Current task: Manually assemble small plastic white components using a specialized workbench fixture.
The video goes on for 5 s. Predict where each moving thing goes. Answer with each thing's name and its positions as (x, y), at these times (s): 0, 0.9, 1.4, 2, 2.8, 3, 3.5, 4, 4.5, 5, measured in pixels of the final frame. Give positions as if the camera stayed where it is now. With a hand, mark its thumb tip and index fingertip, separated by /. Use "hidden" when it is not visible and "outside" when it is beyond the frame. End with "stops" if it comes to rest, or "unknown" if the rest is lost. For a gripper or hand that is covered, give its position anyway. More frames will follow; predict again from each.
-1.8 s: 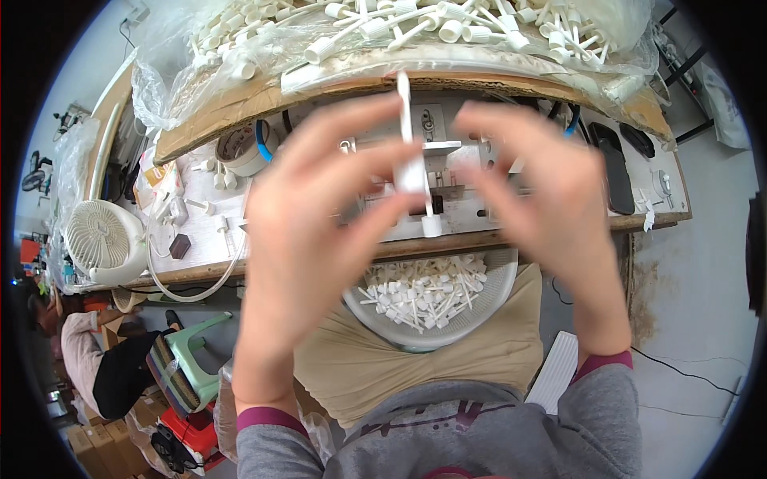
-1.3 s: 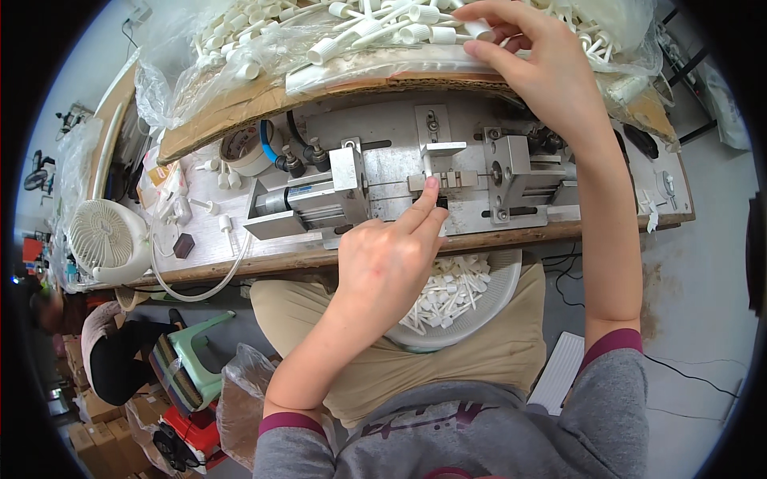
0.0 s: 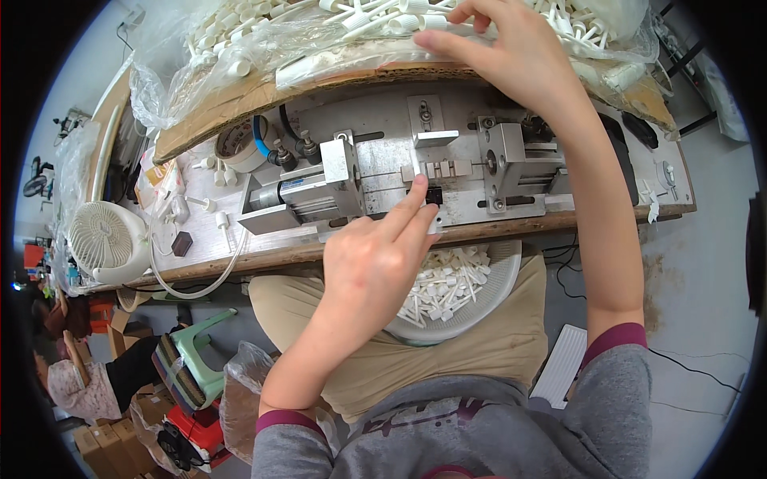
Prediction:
white plastic stem with cap: (418, 170) (413, 264) hidden hidden hidden hidden hidden hidden hidden hidden
white plastic stem with cap: hidden (423, 171) (427, 192) hidden hidden hidden hidden hidden hidden hidden
white plastic stem with cap: hidden hidden hidden (469, 43) (456, 197) (422, 168) (427, 197) hidden hidden hidden
white plastic stem with cap: hidden hidden hidden hidden hidden hidden (402, 165) (422, 163) (424, 218) hidden
white plastic stem with cap: hidden hidden hidden hidden hidden hidden hidden (397, 29) (459, 194) (443, 216)
white plastic stem with cap: hidden hidden hidden hidden hidden hidden hidden (314, 73) (353, 138) hidden
left hand: (426, 239)/(427, 212) (419, 28)/(391, 8) (381, 29)/(366, 24) (432, 235)/(432, 208) (396, 71)/(385, 40) (404, 31)/(362, 33) (401, 215)/(416, 169) (431, 234)/(433, 207) (315, 123)/(320, 102) (354, 125)/(341, 125)
right hand: (438, 38)/(477, 28) (452, 235)/(441, 214) (439, 229)/(438, 204) (448, 50)/(457, 41) (468, 240)/(469, 219) (441, 237)/(438, 214) (443, 100)/(446, 61) (379, 40)/(409, 40) (466, 238)/(464, 214) (447, 264)/(448, 238)

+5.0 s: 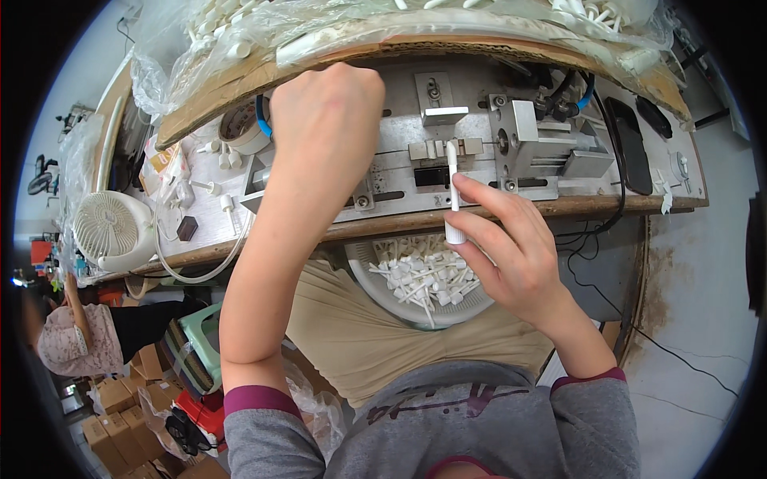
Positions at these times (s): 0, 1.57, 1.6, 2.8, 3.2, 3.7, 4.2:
white plastic stem with cap: hidden (415, 190) (408, 174) (433, 148) (434, 232) hidden hidden
white plastic stem with cap: hidden (545, 28) (546, 41) (535, 191) (511, 266) (435, 160) (430, 145)
white plastic stem with cap: hidden (585, 13) (587, 28) (573, 167) (534, 167) (557, 130) (528, 155)
left hand: (362, 100)/(347, 100) (409, 227)/(406, 182) (406, 229)/(402, 185) (450, 220)/(449, 182) (477, 302)/(504, 270) (443, 226)/(444, 192) (444, 221)/(441, 185)
right hand: (458, 246)/(459, 218) (526, 17)/outside (528, 31)/(523, 9) (529, 176)/(527, 153) (506, 183)/(490, 161) (553, 148)/(539, 109) (520, 215)/(530, 164)

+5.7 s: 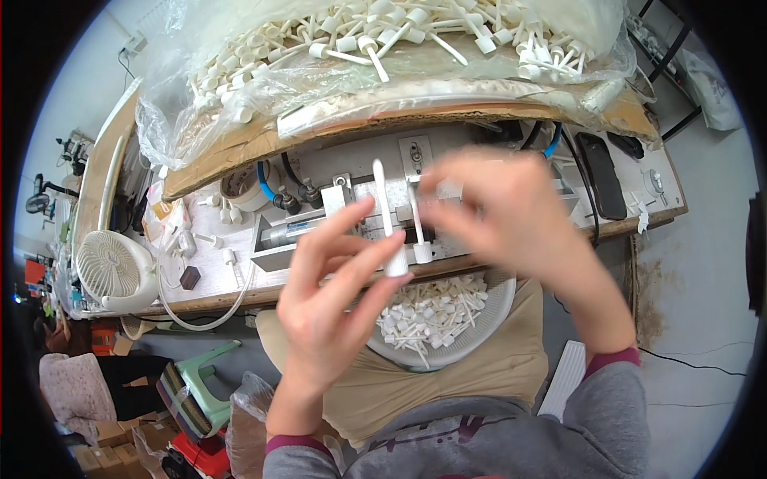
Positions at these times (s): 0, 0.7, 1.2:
white plastic stem with cap: (388, 222) (421, 197) hidden
left hand: (393, 277)/(397, 237) (429, 266)/(430, 241) (448, 239)/(443, 231)
right hand: (428, 213)/(438, 188) (425, 53)/(409, 26) (475, 42)/(467, 23)

